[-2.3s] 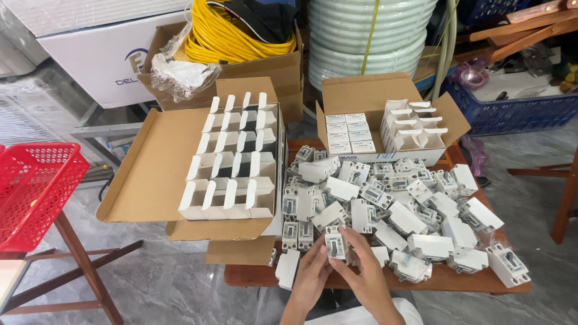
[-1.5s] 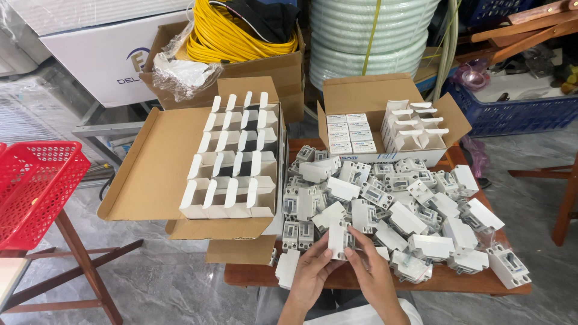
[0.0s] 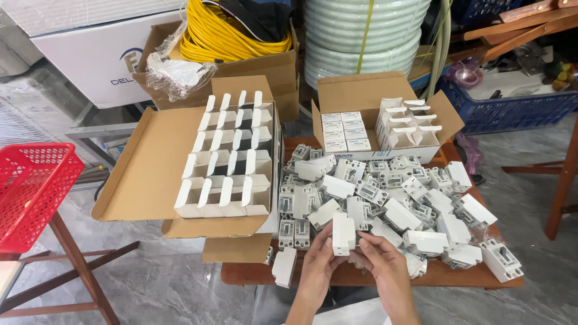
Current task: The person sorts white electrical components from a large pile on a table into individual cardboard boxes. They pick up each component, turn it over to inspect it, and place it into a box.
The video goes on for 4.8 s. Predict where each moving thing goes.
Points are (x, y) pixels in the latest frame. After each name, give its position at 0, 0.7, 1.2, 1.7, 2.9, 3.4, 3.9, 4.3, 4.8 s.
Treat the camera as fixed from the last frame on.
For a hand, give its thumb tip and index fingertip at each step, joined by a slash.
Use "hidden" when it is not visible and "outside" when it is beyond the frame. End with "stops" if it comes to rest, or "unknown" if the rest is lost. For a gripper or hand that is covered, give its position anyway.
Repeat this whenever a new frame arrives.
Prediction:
white circuit breaker: (343, 234) (350, 238) (343, 239) (345, 239) hidden hidden hidden (387, 242) (348, 243)
small white product box: (391, 107) (391, 107) (391, 107) (391, 107) (396, 110) (392, 110) (373, 133) (341, 245) (341, 261)
left hand: (331, 241)/(335, 224) (339, 247)/(351, 238) (343, 252)/(333, 238) (346, 252)/(337, 230) (398, 95)/(393, 108) (390, 93)/(382, 114) (338, 128)/(356, 136) (347, 256)/(336, 235) (353, 264)/(332, 234)
right hand: (364, 242)/(358, 232) (366, 243)/(362, 238) (364, 246)/(357, 235) (352, 249)/(350, 224) unknown

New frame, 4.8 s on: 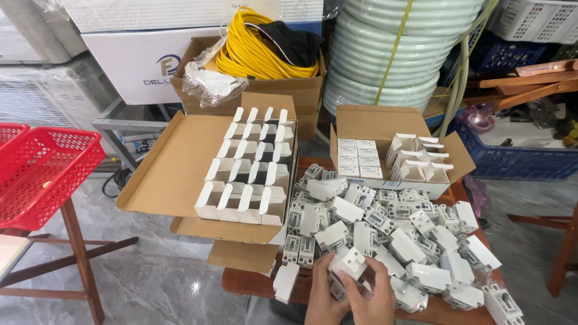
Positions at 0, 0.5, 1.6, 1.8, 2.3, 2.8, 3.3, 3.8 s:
white circuit breaker: (350, 265) (345, 269) (345, 284) (344, 285) (341, 284) stops
tiny clear plastic bag: hidden hidden hidden hidden (395, 283) (361, 284) hidden hidden
left hand: (352, 288)/(334, 255) (355, 292)/(336, 258) (364, 294)/(346, 276) (366, 297)/(343, 273) (363, 297)/(340, 270) (357, 297)/(338, 271) (352, 293)/(318, 263) (353, 293)/(329, 270)
right hand: (341, 275)/(361, 261) (341, 279)/(358, 263) (402, 299)/(408, 282) (393, 299)/(402, 282) (400, 290)/(399, 287) (360, 290)/(358, 278) (353, 289)/(345, 271) (357, 294)/(356, 278)

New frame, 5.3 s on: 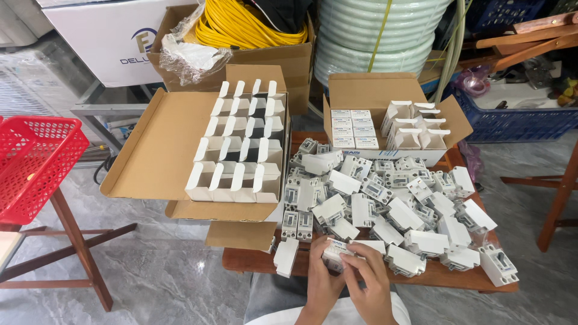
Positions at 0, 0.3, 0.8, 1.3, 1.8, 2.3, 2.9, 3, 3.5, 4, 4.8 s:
small white product box: (336, 255) (338, 254) (340, 257) (405, 128) (389, 94) (382, 111) (381, 118) (382, 116) (384, 120) stops
white circuit breaker: (371, 247) (371, 247) (371, 247) (371, 247) (371, 247) (371, 247) (371, 247) (371, 247) (371, 247) (366, 253) (354, 250)
left hand: (347, 261)/(330, 243) (346, 263)/(335, 252) (334, 268)/(330, 244) (380, 170)/(367, 143) (377, 127)/(368, 116) (378, 130)/(366, 117) (377, 129)/(365, 117) (376, 128)/(364, 117) (367, 146)/(364, 141) (339, 270)/(342, 261) (347, 251)/(344, 235)
right hand: (345, 263)/(341, 256) (342, 266)/(341, 259) (332, 271)/(343, 251) (404, 138)/(420, 124) (389, 92)/(403, 85) (374, 114)/(385, 101) (387, 122)/(383, 117) (385, 121)/(381, 115) (380, 202)/(371, 194) (375, 266)/(365, 242) (364, 241)/(361, 232)

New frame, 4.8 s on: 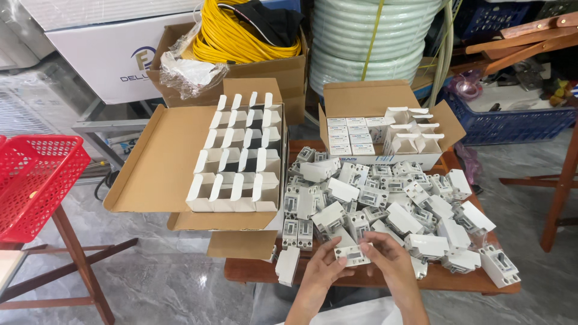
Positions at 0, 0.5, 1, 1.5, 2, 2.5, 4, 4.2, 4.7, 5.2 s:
white circuit breaker: (353, 255) (350, 247) (346, 246) (347, 246) (346, 246) (351, 249) (342, 248) stops
left hand: (346, 257)/(343, 241) (353, 266)/(346, 241) (350, 265)/(341, 241) (349, 265)/(341, 239) (349, 265)/(341, 237) (339, 253)/(343, 240) (332, 244)/(336, 233) (336, 243)/(339, 230) (337, 247)/(341, 231) (335, 246)/(344, 246)
right hand: (363, 246)/(360, 237) (360, 246)/(357, 229) (357, 247)/(355, 229) (359, 247)/(356, 232) (358, 247)/(355, 232) (362, 241)/(357, 229) (355, 253)/(351, 231) (358, 251)/(355, 229) (360, 250)/(357, 229) (354, 256)/(354, 229)

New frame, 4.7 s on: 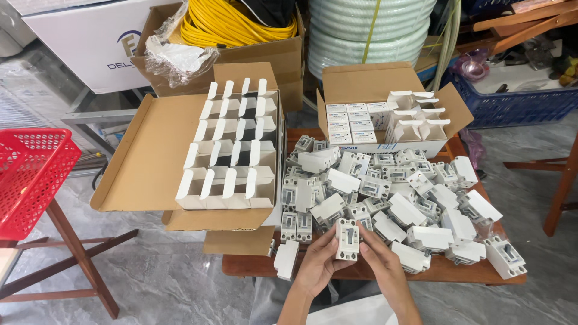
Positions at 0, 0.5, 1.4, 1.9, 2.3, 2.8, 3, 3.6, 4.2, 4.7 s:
white circuit breaker: (347, 239) (346, 240) (341, 238) (339, 241) (340, 249) (340, 250) (343, 245) (341, 247) (343, 240) (343, 241)
left hand: (337, 241)/(341, 224) (335, 240)/(344, 240) (329, 234)/(345, 232) (328, 238)/(342, 231) (326, 239)/(341, 234) (327, 240)/(341, 236) (331, 241)/(343, 231) (325, 242)/(342, 230) (336, 243)/(335, 225) (333, 240)/(335, 235)
right hand: (361, 246)/(358, 223) (355, 252)/(355, 223) (342, 258)/(336, 246) (349, 261)/(350, 270) (346, 265)/(352, 246) (345, 266)/(351, 232) (353, 259)/(356, 229) (357, 248)/(350, 230) (356, 249)/(353, 228) (355, 256)/(353, 230)

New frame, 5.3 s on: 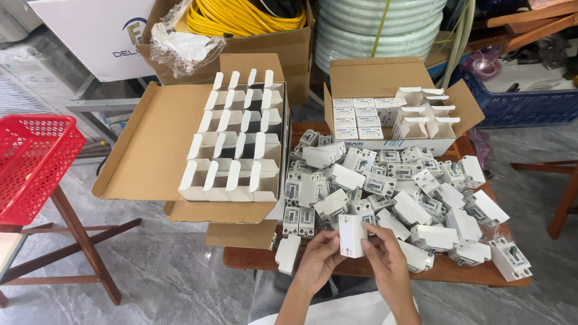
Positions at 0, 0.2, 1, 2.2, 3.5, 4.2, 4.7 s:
left hand: (338, 239)/(337, 237) (340, 240)/(338, 228) (338, 239)/(338, 221) (333, 236)/(341, 224) (337, 239)/(340, 226) (335, 237)/(336, 229) (337, 239)/(339, 233)

